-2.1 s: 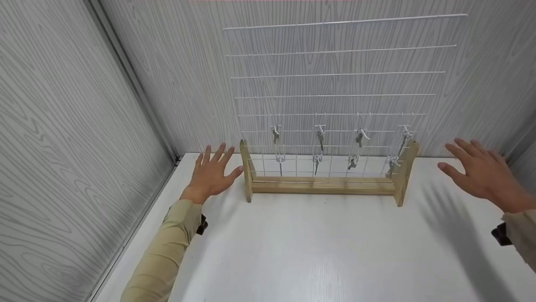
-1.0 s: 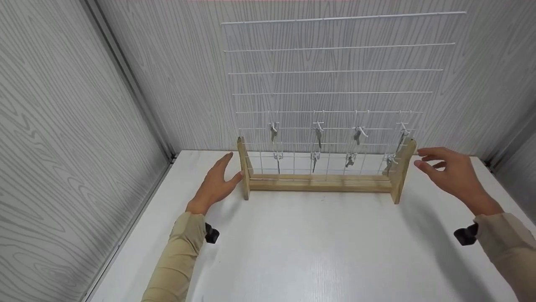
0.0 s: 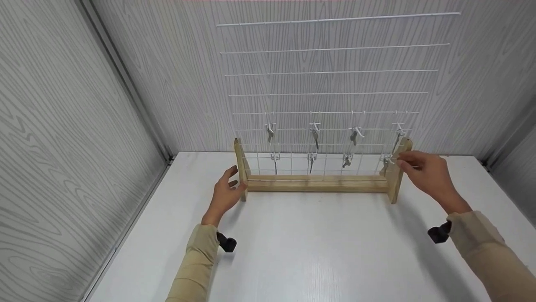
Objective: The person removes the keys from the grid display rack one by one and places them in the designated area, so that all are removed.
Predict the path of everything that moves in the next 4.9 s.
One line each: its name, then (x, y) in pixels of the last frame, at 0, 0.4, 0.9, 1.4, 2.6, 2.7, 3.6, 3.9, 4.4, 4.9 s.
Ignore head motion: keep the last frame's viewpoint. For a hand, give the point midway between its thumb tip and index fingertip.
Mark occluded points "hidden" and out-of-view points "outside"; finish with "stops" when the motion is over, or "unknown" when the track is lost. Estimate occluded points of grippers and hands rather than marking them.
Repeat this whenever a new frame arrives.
silver key: (384, 167) (384, 167) (385, 166) (387, 168) (396, 178) (396, 178) (363, 185) (349, 187) (326, 190) (310, 196)
left hand: (238, 169) (240, 173) (242, 175) (242, 179) (242, 182) stops
right hand: (394, 155) (390, 156) (387, 157) (387, 157) (395, 163) (394, 164) (362, 172) (348, 173) (325, 178) (308, 183)

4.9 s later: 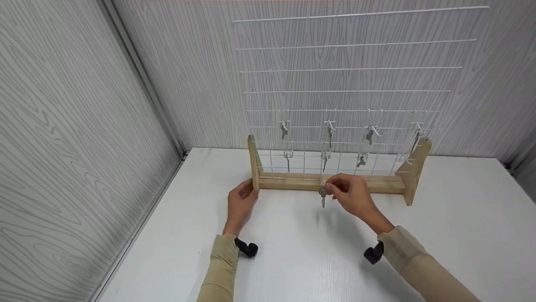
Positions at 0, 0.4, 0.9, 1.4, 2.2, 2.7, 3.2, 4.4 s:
silver key: (322, 195) (316, 198) (308, 205) (303, 213) (300, 219) stops
right hand: (321, 182) (313, 185) (305, 192) (302, 200) (298, 206) (298, 207) (305, 198) (350, 173)

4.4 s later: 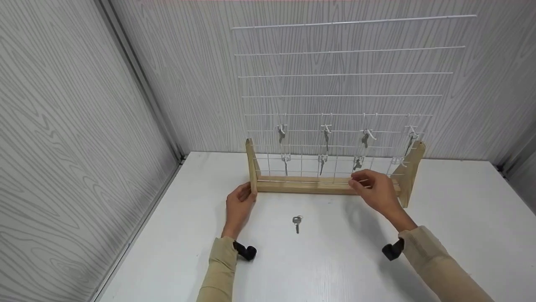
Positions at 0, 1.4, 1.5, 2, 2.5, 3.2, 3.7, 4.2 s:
right hand: (347, 175) (358, 154) (358, 154) (359, 154) (360, 155) (361, 157) (361, 160) (359, 166)

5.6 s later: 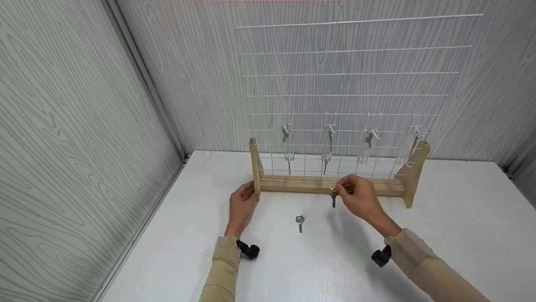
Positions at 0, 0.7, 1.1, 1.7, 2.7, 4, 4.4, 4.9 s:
silver key: (333, 196) (321, 208) (317, 213) (311, 219) stops
right hand: (332, 183) (320, 195) (317, 200) (311, 207) (308, 210) (324, 169) (326, 159) (326, 154)

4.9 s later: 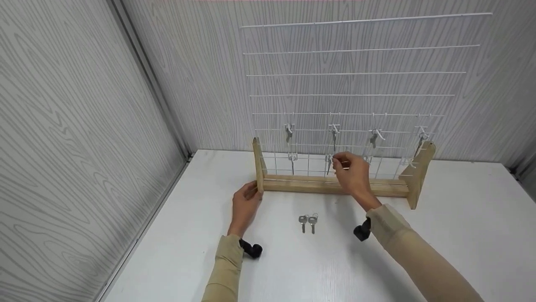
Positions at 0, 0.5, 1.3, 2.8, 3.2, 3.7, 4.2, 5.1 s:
silver key: (330, 165) (330, 167) (332, 170) (331, 183) (329, 191) (325, 203) (324, 210) (322, 221)
right hand: (329, 154) (329, 155) (331, 156) (331, 172) (328, 178) (324, 188) (323, 197) (321, 208)

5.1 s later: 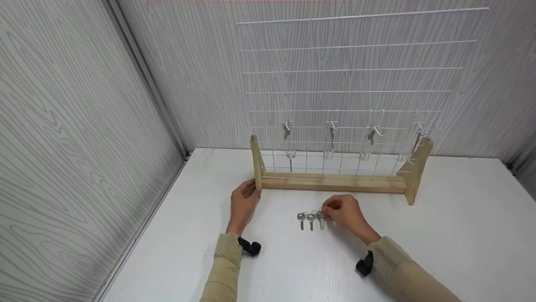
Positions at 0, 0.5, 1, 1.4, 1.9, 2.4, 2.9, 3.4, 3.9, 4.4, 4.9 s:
right hand: (319, 205) (318, 205) (317, 205) (315, 194) (307, 180) (296, 162) (290, 154) (289, 152) (290, 153) (290, 154) (291, 158)

